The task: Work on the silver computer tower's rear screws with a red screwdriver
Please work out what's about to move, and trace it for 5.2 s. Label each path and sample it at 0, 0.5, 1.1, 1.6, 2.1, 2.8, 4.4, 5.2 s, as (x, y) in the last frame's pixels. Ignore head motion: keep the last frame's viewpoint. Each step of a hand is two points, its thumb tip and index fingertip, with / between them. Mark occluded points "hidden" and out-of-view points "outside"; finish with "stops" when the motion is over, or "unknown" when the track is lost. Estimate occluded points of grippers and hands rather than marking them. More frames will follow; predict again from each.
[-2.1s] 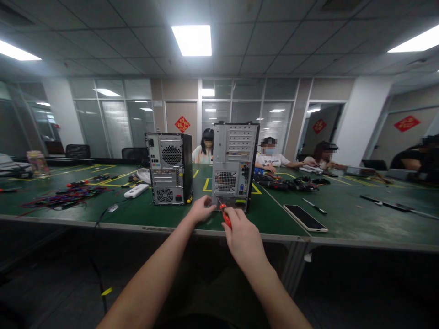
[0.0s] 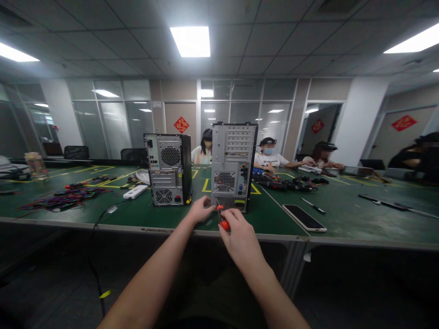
red and black screwdriver: (222, 218) (223, 214) (220, 210) (220, 214) (222, 214) (217, 226) (215, 221) (236, 235)
left hand: (215, 207)/(212, 204) (214, 205)/(214, 204) (214, 204)/(214, 205) (213, 204)/(214, 205) (213, 204)/(214, 205) (188, 192)/(195, 196) (193, 194)/(197, 196) (209, 193)/(216, 201)
right hand: (223, 224)/(219, 216) (223, 224)/(221, 213) (222, 218)/(219, 211) (219, 218)/(222, 215) (220, 218)/(223, 217) (218, 229)/(220, 229) (215, 222)/(217, 223) (236, 239)/(236, 237)

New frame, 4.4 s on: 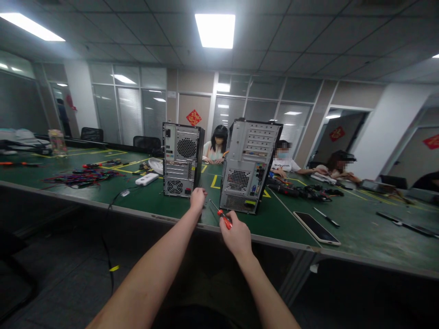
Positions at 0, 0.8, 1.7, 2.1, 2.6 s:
red and black screwdriver: (224, 218) (244, 235) stops
left hand: (203, 188)/(206, 191) (220, 190)/(225, 198) (227, 205)/(227, 202) stops
right hand: (224, 219)/(225, 220) (244, 238)/(243, 237) (242, 240)/(243, 238) (241, 241)/(242, 237) (245, 240)/(246, 232)

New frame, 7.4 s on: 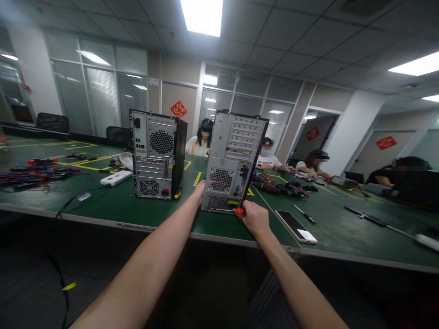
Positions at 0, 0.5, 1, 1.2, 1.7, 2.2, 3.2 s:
red and black screwdriver: (240, 211) (269, 221) (269, 229) (268, 225) (266, 223) (265, 222) (254, 211)
right hand: (239, 207)/(243, 210) (265, 225)/(269, 222) (270, 233)/(268, 223) (267, 228)/(266, 219) (265, 226)/(265, 218) (264, 225)/(264, 216) (256, 215)/(259, 216)

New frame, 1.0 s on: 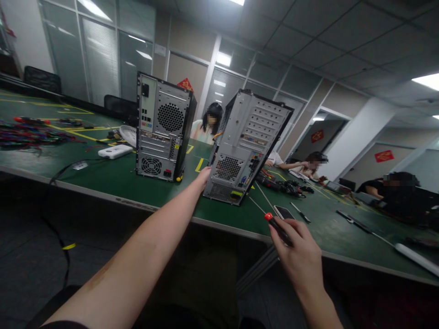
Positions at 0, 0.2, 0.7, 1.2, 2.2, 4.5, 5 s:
red and black screwdriver: (273, 223) (272, 220) (269, 217) (269, 216) (259, 205) (262, 212) (262, 214)
right hand: (273, 227)/(272, 217) (271, 222)/(270, 213) (269, 220)/(269, 212) (268, 219)/(268, 211) (261, 208)/(263, 209) (263, 214)/(264, 216) (261, 215)/(262, 218)

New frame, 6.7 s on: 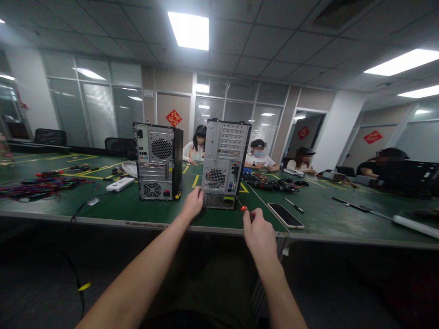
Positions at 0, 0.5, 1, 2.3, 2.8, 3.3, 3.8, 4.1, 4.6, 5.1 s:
right hand: (247, 214)/(249, 217) (247, 220)/(247, 212) (246, 226)/(246, 216) (249, 223)/(252, 214) (246, 223)/(252, 218) (246, 224)/(249, 214) (251, 225)/(244, 214) (243, 223)/(251, 215) (249, 225)/(244, 214) (249, 225)/(249, 214)

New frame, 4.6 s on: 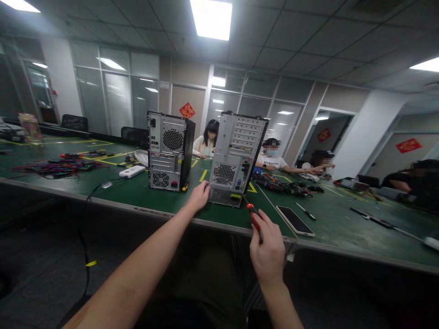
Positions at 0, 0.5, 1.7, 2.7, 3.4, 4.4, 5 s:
right hand: (255, 225)/(251, 213) (254, 225)/(256, 214) (253, 226)/(260, 219) (253, 225)/(261, 219) (254, 225)/(263, 219) (254, 224)/(254, 213) (253, 222)/(252, 212)

